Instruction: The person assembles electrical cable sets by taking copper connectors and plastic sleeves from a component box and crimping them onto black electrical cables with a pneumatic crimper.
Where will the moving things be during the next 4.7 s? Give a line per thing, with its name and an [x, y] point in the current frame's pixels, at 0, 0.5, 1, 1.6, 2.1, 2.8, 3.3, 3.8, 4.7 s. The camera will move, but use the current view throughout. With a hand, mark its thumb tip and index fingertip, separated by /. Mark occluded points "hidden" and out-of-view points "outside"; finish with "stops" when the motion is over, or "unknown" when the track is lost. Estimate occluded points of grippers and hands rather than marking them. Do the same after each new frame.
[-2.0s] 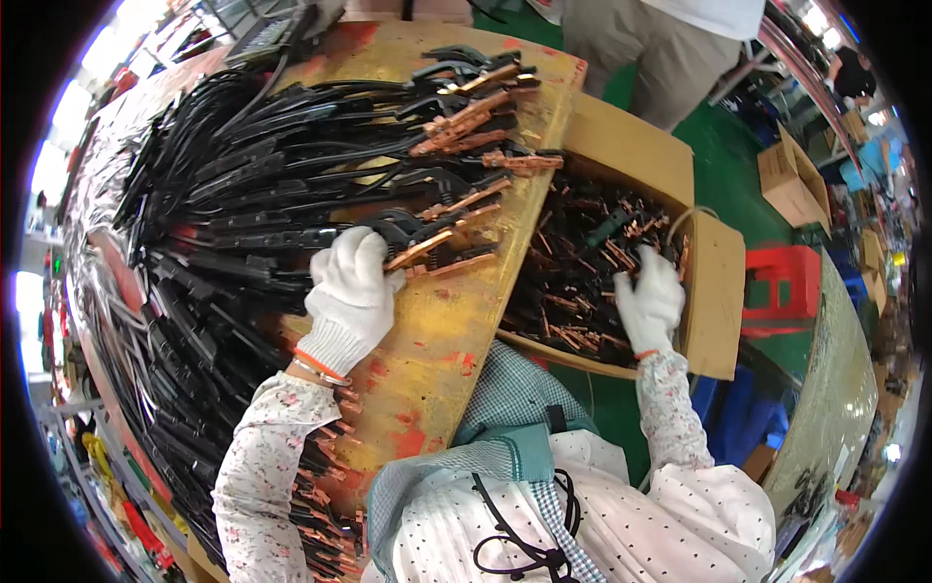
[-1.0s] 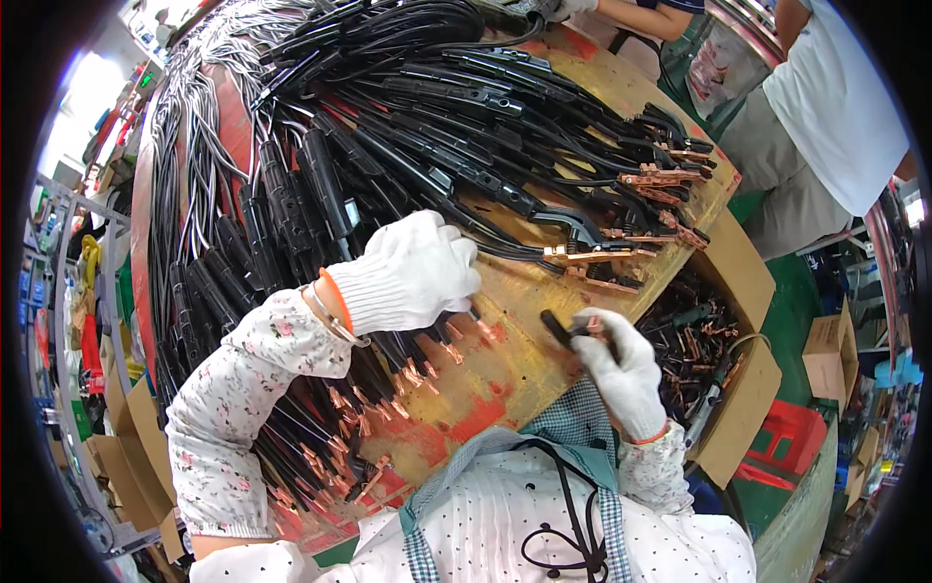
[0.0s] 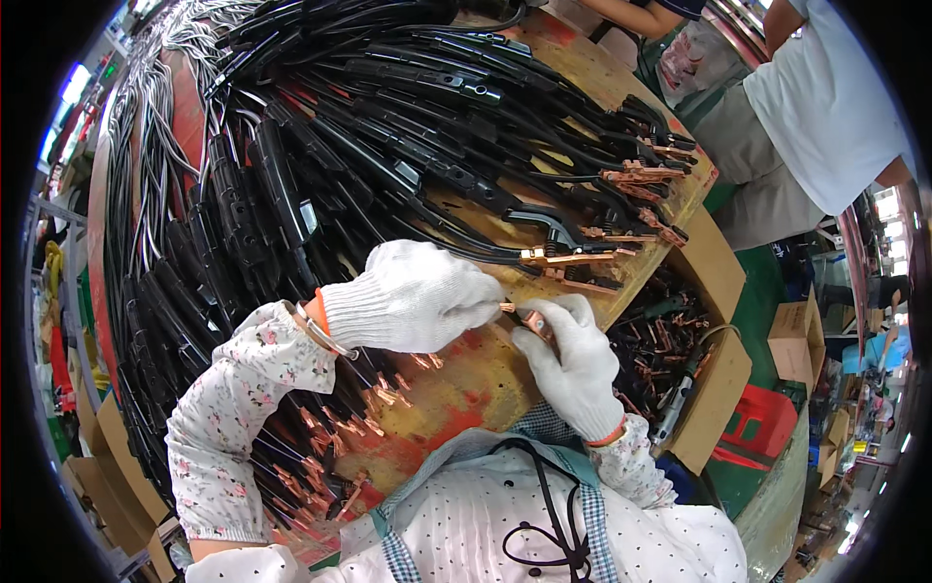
pneumatic tool with green end: [679, 399] [679, 399] [679, 399] [679, 399] [679, 399] [695, 386] [669, 397] [715, 320] [736, 307]
copper clamp with black lever: [536, 324] [505, 324] [497, 323] [490, 318] [484, 318] [537, 318] [524, 310] [519, 304] [537, 308]
black cable with sleeve: [459, 296] [451, 307] [447, 308] [443, 304] [436, 299] [462, 291] [453, 285] [449, 286] [464, 290]
left hand: [480, 313]/[478, 304] [477, 323]/[464, 324] [470, 323]/[461, 326] [458, 320]/[450, 324] [452, 322]/[441, 309] [491, 326]/[499, 294] [493, 316]/[486, 293] stops
right hand: [516, 338]/[528, 307] [496, 339]/[503, 307] [495, 340]/[498, 305] [485, 331]/[490, 303] [475, 327]/[484, 300] [668, 396]/[691, 394] [656, 392]/[657, 397] [694, 329]/[686, 307] [697, 293]/[694, 219]

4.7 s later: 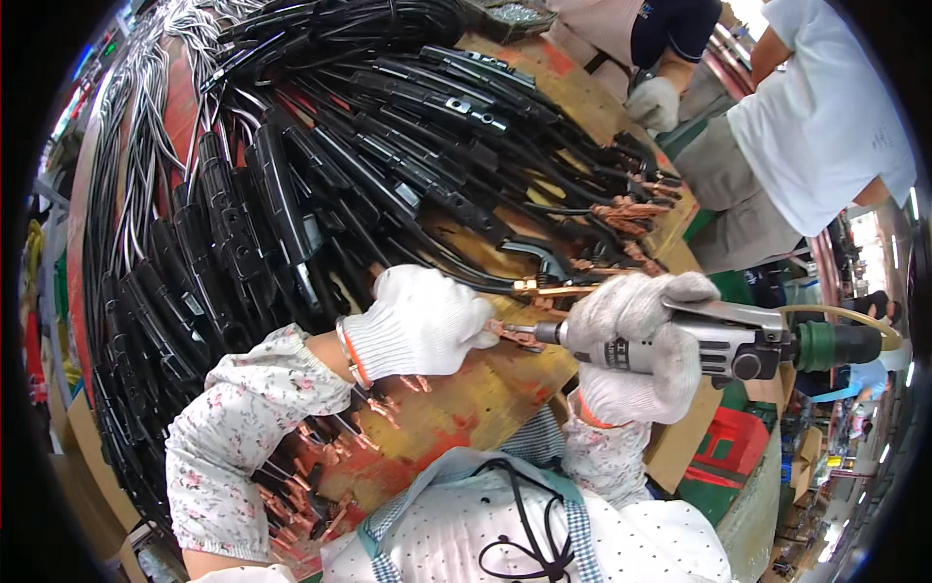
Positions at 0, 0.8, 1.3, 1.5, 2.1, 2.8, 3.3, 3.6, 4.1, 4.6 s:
pneumatic tool with green end: [714, 343] [685, 349] [685, 390] [682, 389] [664, 376] [655, 410] stops
copper clamp with black lever: [514, 335] [509, 338] [497, 336] [482, 337] [488, 327] [544, 298] stops
black cable with sleeve: [444, 318] [442, 322] [440, 322] [425, 321] [435, 300] [450, 296] [461, 294] stops
copper clamp with black lever: hidden hidden hidden hidden hidden hidden [663, 400] [521, 372] [482, 361] [478, 360]
black cable with sleeve: hidden hidden hidden hidden hidden hidden [344, 285] [422, 314] [418, 334] [424, 344]
left hand: [475, 339]/[461, 326] [470, 342]/[456, 328] [475, 347]/[456, 328] [452, 345]/[448, 330] [441, 316]/[460, 303] [518, 355]/[555, 312] [387, 355]/[390, 344] [427, 336]/[412, 321] [446, 352]/[454, 336] [447, 356]/[446, 353]
right hand: [681, 332]/[680, 263] [630, 345]/[639, 280] [583, 384]/[612, 328] [574, 378]/[600, 322] [648, 374]/[641, 377] [630, 362]/[629, 356] [681, 407]/[657, 372] [512, 390]/[521, 361] [474, 376]/[486, 354] [460, 373]/[472, 344]

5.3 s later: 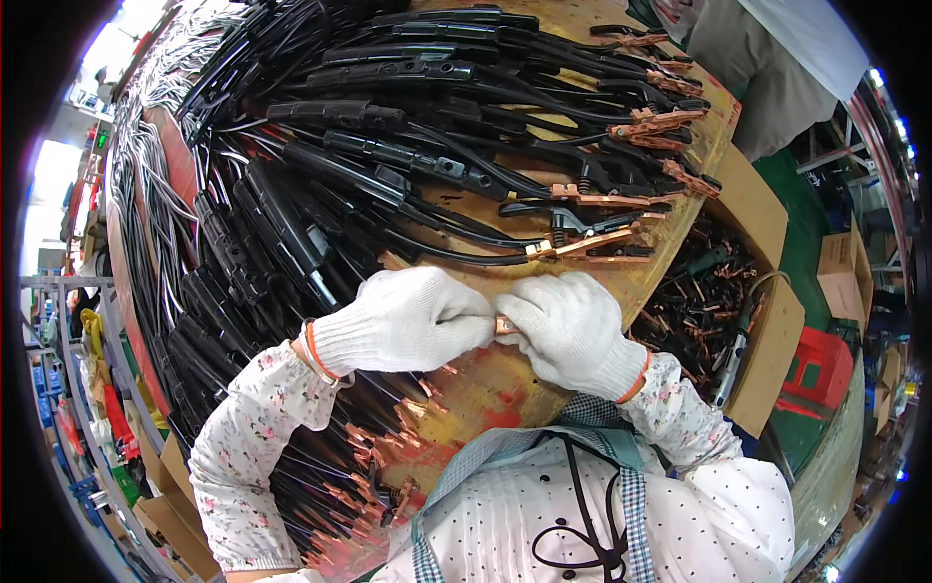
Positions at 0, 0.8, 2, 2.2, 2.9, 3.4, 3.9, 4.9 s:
pneumatic tool with green end: [735, 356] [735, 356] [735, 356] [742, 341] [752, 355] [729, 285] [722, 311] [754, 311]
copper clamp with black lever: [505, 325] [497, 327] [519, 321] [533, 314] [536, 312] [521, 301] [528, 304] [550, 300]
black cable with sleeve: [449, 319] [441, 326] [438, 328] [450, 318] [443, 313] [444, 307] [452, 312] [466, 301]
left hand: [477, 331]/[472, 344] [473, 339]/[465, 337] [459, 347]/[449, 329] [483, 364]/[478, 301] [502, 333]/[496, 299] [502, 320]/[471, 313] [507, 327]/[480, 313] [514, 315]/[490, 309]
right hand: [505, 340]/[509, 312] [491, 341]/[499, 317] [569, 323]/[576, 269] [724, 342]/[751, 320] [775, 323]/[752, 320] [670, 260]/[648, 155] [635, 309]/[643, 204] [658, 342]/[671, 256]

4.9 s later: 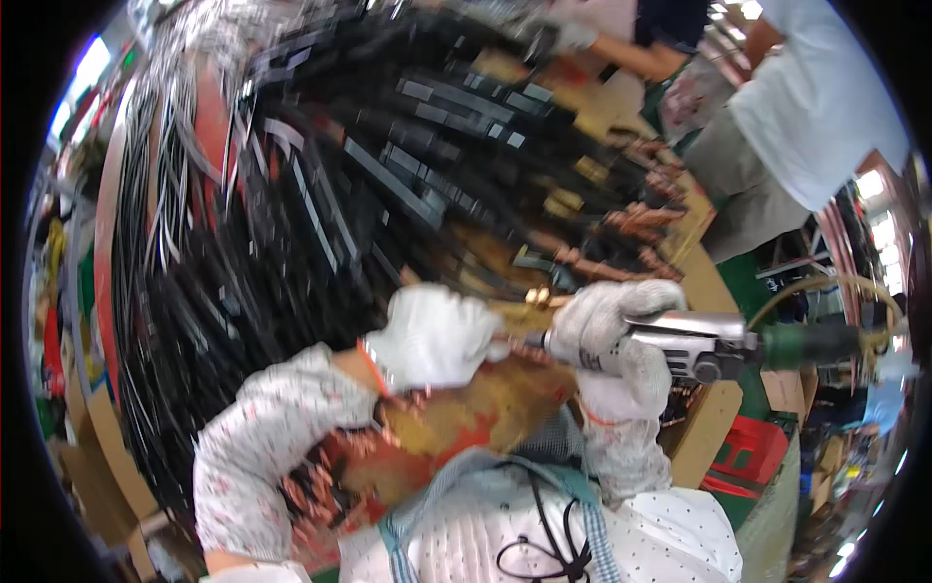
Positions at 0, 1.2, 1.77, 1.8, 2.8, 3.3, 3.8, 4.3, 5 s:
pneumatic tool with green end: [692, 347] [662, 415] stops
copper clamp with black lever: [520, 345] [535, 303] [538, 275] [538, 275] [558, 282] stops
black cable with sleeve: [451, 331] [458, 291] [455, 271] [455, 270] [458, 288] stops
black cable with sleeve: hidden hidden hidden hidden hidden [410, 317] [419, 337] [417, 348] [401, 342]
left hand: [488, 352]/[468, 343] [508, 317]/[519, 295] [484, 289]/[497, 263] [482, 290]/[495, 263] [526, 377]/[561, 352] [392, 396]/[384, 367] [356, 422]/[358, 402] [429, 381]/[421, 367] [434, 372]/[439, 360]
right hand: [626, 356]/[638, 303] [547, 314]/[564, 280] [519, 323]/[521, 304] [499, 343]/[500, 326] [431, 355]/[443, 331] [420, 350]/[429, 324] [434, 376]/[451, 370] [461, 393]/[466, 385] [421, 360]/[429, 340]

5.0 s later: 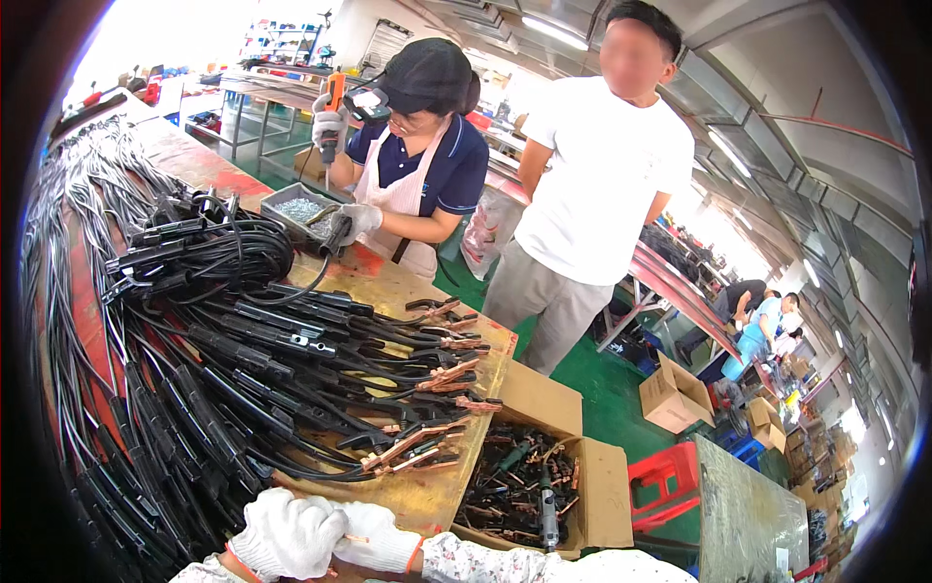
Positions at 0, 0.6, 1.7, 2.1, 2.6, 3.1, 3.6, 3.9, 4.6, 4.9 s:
copper clamp with black lever: hidden hidden hidden hidden [509, 474] [487, 503] [480, 461] [380, 549] [396, 546] [399, 553]
black cable with sleeve: [299, 525] [310, 522] [314, 530] [306, 534] [309, 530] [309, 535] [311, 534] [306, 537] [313, 540] [319, 541]
left hand: [334, 541]/[334, 531] [339, 537]/[320, 530] [339, 551]/[324, 539] [332, 547]/[325, 543] [345, 547]/[324, 538] [346, 550]/[325, 542] [347, 549]/[340, 530] [361, 542]/[355, 509] [342, 544]/[333, 538] [357, 549]/[346, 538]
right hand: [321, 536]/[321, 519] outside [498, 506]/[498, 503] [465, 474]/[488, 463] [520, 498]/[512, 466] [488, 486]/[483, 488] [522, 478]/[512, 482] [408, 545]/[404, 549] [393, 551]/[371, 518] [393, 566]/[384, 556]

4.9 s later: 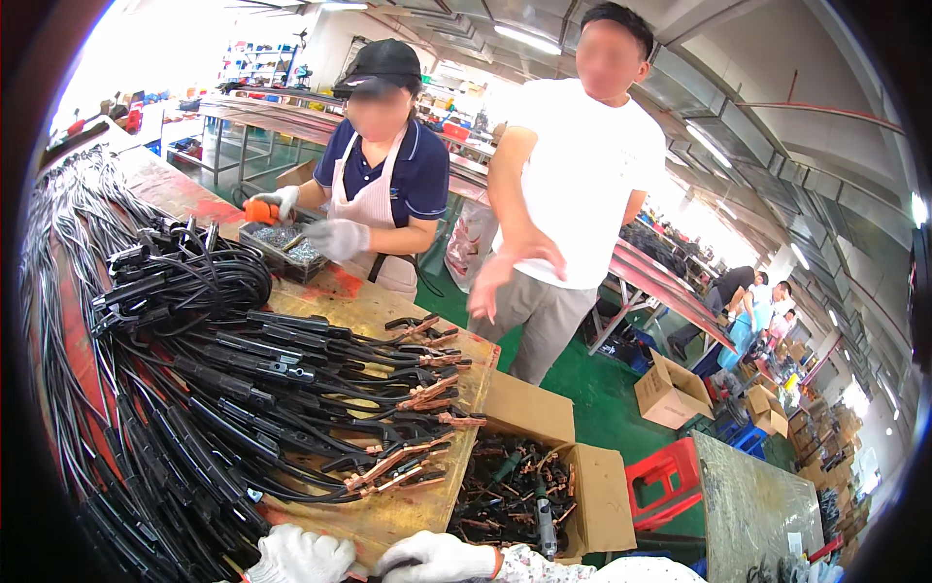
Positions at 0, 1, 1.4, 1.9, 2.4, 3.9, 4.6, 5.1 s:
pneumatic tool with green end: [545, 519] [545, 519] [545, 519] [545, 519] [545, 519] [550, 512] [504, 457] [494, 475]
copper clamp with black lever: [393, 570] [408, 558] [411, 542] [385, 533] [379, 541] [391, 532] [389, 530] [374, 533]
black cable with sleeve: [313, 561] [321, 562] [330, 547] [344, 532] [335, 544] [327, 533] [325, 530] [330, 537]
left hand: [351, 567]/[339, 557] [354, 571]/[351, 561] [347, 560]/[351, 548] [364, 537]/[359, 533] [357, 547]/[351, 545] [364, 549]/[359, 520] [365, 542]/[362, 525] [361, 549]/[353, 534]
right hand: [388, 582]/[379, 573] [413, 539]/[393, 543] [416, 535]/[405, 528] [382, 544]/[382, 524] [380, 553]/[372, 528] [543, 514]/[564, 500] [486, 461]/[473, 432] [409, 535]/[413, 499]

